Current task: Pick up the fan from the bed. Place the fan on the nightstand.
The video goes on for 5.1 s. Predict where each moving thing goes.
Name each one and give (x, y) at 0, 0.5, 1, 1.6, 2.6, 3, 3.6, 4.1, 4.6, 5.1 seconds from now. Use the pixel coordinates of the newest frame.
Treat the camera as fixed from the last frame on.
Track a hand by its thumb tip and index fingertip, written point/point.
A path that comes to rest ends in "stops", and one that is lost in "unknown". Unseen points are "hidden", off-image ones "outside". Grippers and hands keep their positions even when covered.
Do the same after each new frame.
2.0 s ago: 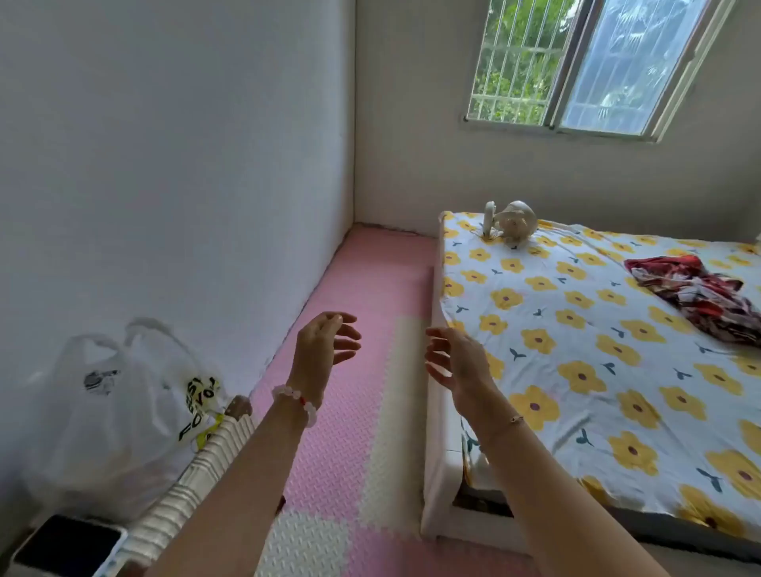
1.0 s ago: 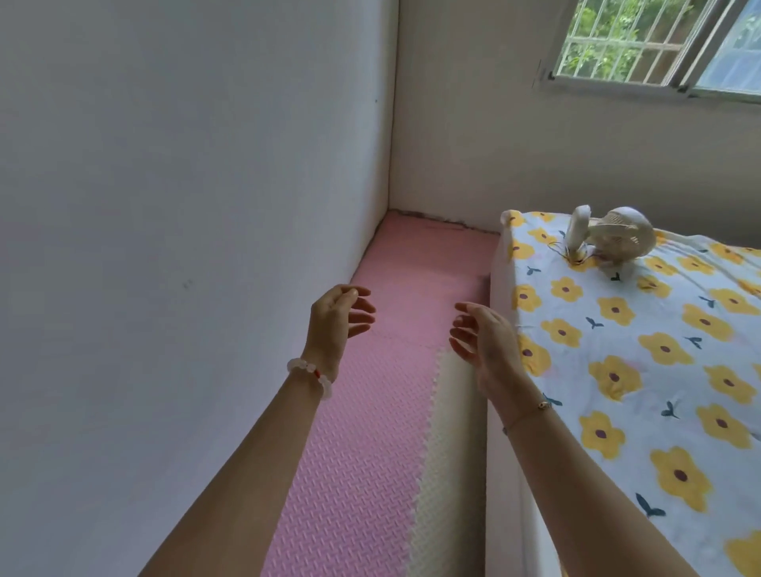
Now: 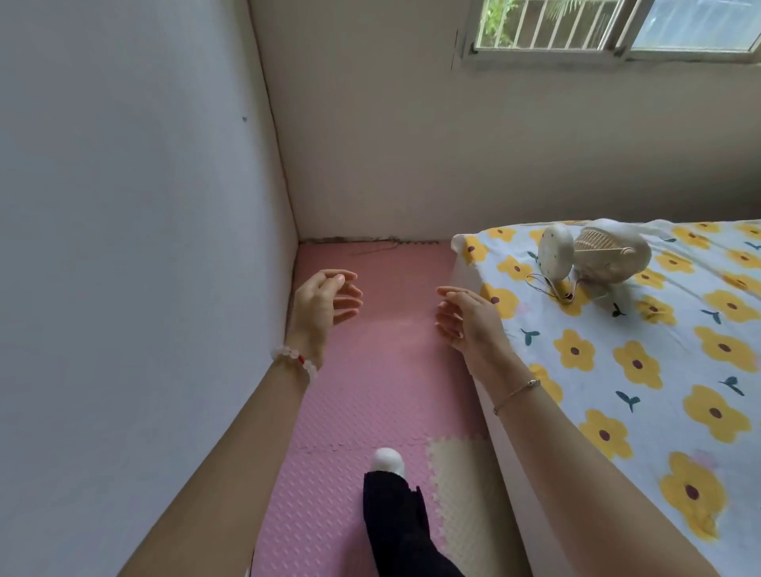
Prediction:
cream desk fan: (598, 255) (598, 255) (598, 255) (598, 255) (598, 255) (592, 254) (600, 249) (654, 170) (696, 90) (723, 55)
white fan power cord: (555, 289) (555, 289) (555, 289) (555, 289) (555, 289) (555, 289) (533, 275) (553, 208) (560, 159) (566, 151)
left hand: (338, 279)/(357, 279) (365, 156)/(377, 155) (423, 111)/(429, 112) (505, 120)/(509, 122) (558, 218)/(558, 226) (556, 241)/(552, 242) (562, 233)/(559, 242) (592, 157)/(594, 172) (601, 102)/(612, 111) (609, 77)/(626, 91)
right hand: (448, 299)/(435, 291) (429, 173)/(422, 166) (457, 137)/(452, 133) (527, 144)/(523, 139) (585, 253)/(580, 267) (575, 259)/(571, 262) (574, 251)/(574, 256) (612, 183)/(614, 177) (612, 104)/(618, 102) (605, 92)/(613, 90)

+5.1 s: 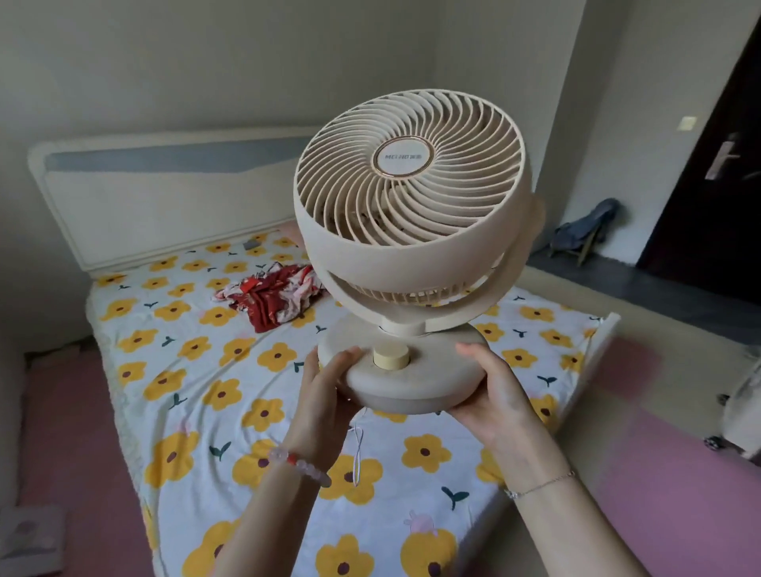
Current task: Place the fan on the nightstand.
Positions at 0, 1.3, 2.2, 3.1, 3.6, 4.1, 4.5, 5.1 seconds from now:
cream desk fan: (414, 238) (693, 201) (680, 174) (588, 156) (534, 155) (484, 151) (447, 149) (404, 139)
white fan power cord: (357, 450) (645, 327) (678, 243) (612, 188) (577, 182) (525, 172) (479, 166) (438, 154)
left hand: (359, 348)/(353, 338) (649, 257)/(645, 263) (671, 204)/(671, 207) (599, 176)/(591, 180) (553, 170)/(546, 172) (501, 164)/(495, 167) (458, 161)/(452, 162) (418, 150)/(413, 153)
right hand: (454, 343)/(442, 334) (733, 260)/(724, 253) (713, 205)/(702, 206) (620, 173)/(614, 174) (564, 166)/(554, 170) (510, 160)/(503, 164) (469, 157)/(463, 161) (427, 146)/(420, 151)

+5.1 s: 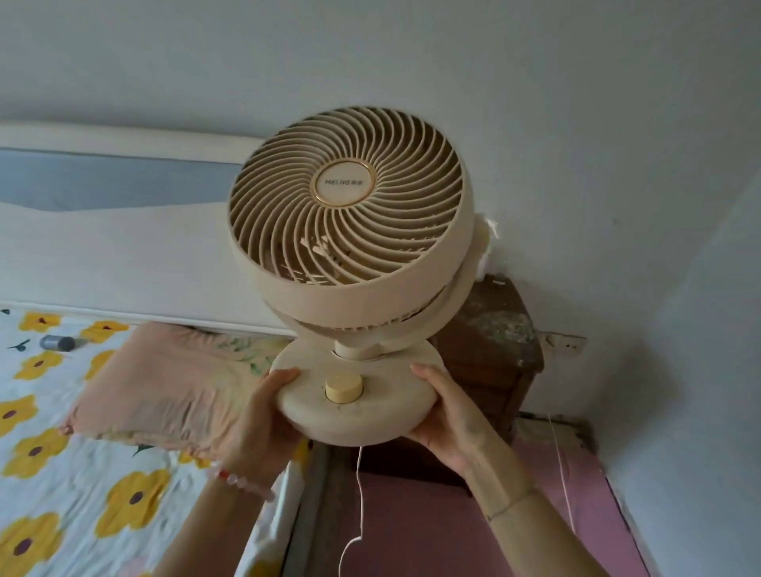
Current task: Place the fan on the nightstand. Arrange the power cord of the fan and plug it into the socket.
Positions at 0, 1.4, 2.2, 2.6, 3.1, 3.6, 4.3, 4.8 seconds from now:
cream desk fan: (357, 262) (446, 208) (474, 244) (481, 249) (481, 255) (488, 268) (485, 262) (485, 253)
white fan power cord: (358, 518) (416, 302) (418, 333) (417, 336) (412, 342) (407, 351) (412, 338) (412, 338)
left hand: (305, 375)/(323, 359) (410, 253)/(417, 258) (441, 284)/(442, 293) (446, 285)/(446, 295) (444, 285)/(442, 294) (437, 296)/(440, 300) (438, 272)/(444, 277) (449, 260)/(454, 263)
right hand: (404, 368)/(398, 353) (494, 205)/(499, 195) (513, 242)/(516, 234) (516, 250)/(521, 241) (512, 264)/(522, 250) (519, 285)/(528, 271) (538, 265)/(546, 248) (523, 210)/(529, 206)

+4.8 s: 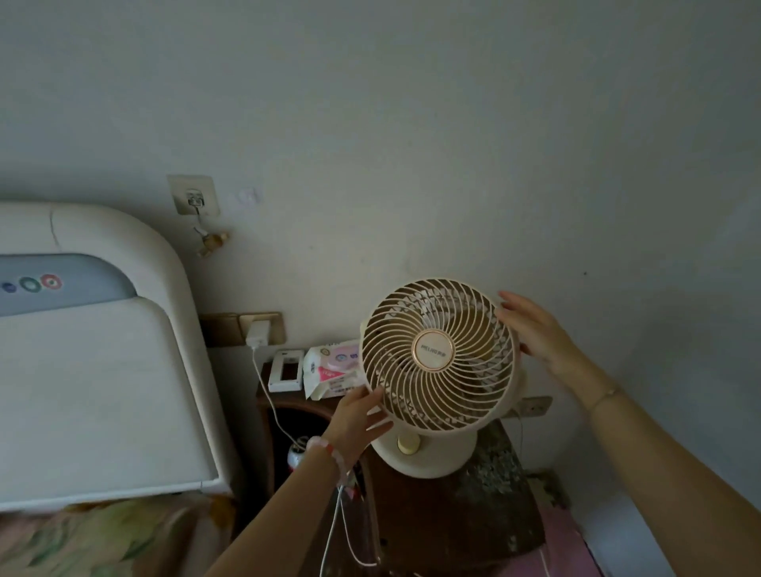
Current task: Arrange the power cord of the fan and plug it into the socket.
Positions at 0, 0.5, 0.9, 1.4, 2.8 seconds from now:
left hand: (382, 388)/(390, 385) (373, 388)/(384, 381) (373, 396)/(383, 388) (372, 399)/(381, 390) (316, 414)/(323, 406)
right hand: (492, 305)/(495, 288) (468, 293)/(460, 277) (463, 309)/(457, 280) (461, 312)/(456, 280) (378, 338)/(367, 334)

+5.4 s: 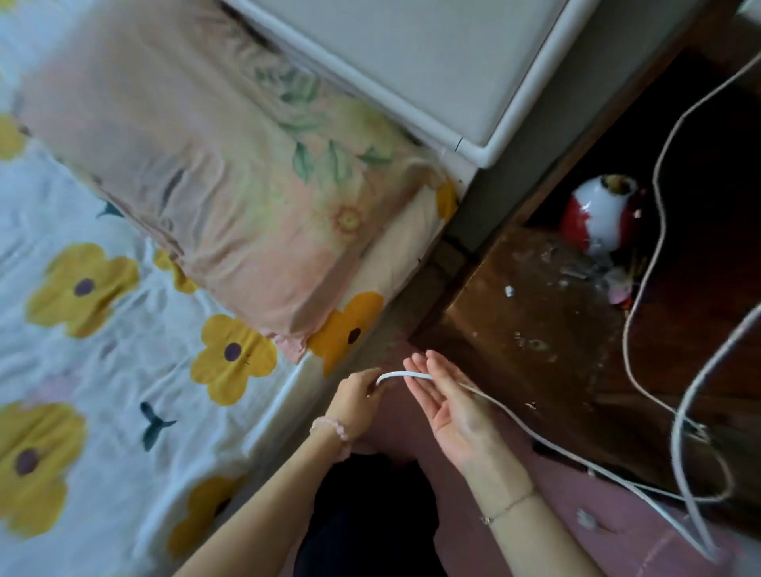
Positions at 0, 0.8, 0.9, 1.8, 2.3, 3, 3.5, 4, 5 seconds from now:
white fan power cord: (523, 426) hidden hidden hidden hidden hidden hidden hidden outside

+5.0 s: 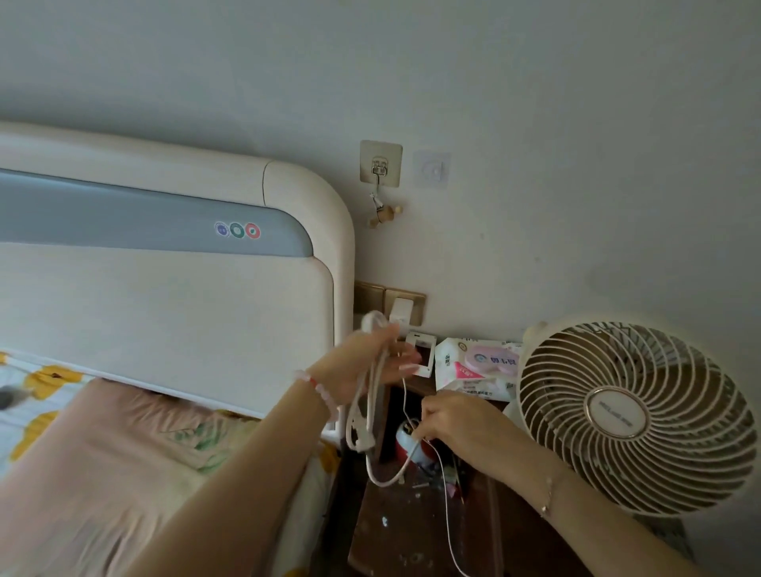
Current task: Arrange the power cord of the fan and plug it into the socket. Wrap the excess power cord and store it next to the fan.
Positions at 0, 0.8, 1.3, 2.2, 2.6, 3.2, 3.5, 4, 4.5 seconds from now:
cream desk fan: (630, 419) (630, 419) (630, 419) (617, 390) (625, 396) (635, 417) (653, 432) (639, 430) (627, 417)
white fan power cord: (369, 399) (406, 377) (434, 358) (451, 365) (443, 359) (431, 358) (436, 328) (476, 272) (467, 283)
left hand: (402, 327)/(406, 347) (450, 339)/(450, 352) (465, 329)/(465, 338) (464, 325)/(475, 335) (462, 324)/(470, 336) (455, 326)/(461, 338) (454, 296)/(463, 304) (497, 233)/(508, 241) (492, 250)/(500, 261)
right hand: (421, 429)/(398, 421) (532, 361)/(521, 346) (598, 271)/(584, 268) (525, 334)/(523, 349) (514, 340)/(517, 354) (525, 365)/(530, 348) (541, 367)/(552, 355) (524, 369)/(532, 356) (498, 356)/(508, 359)

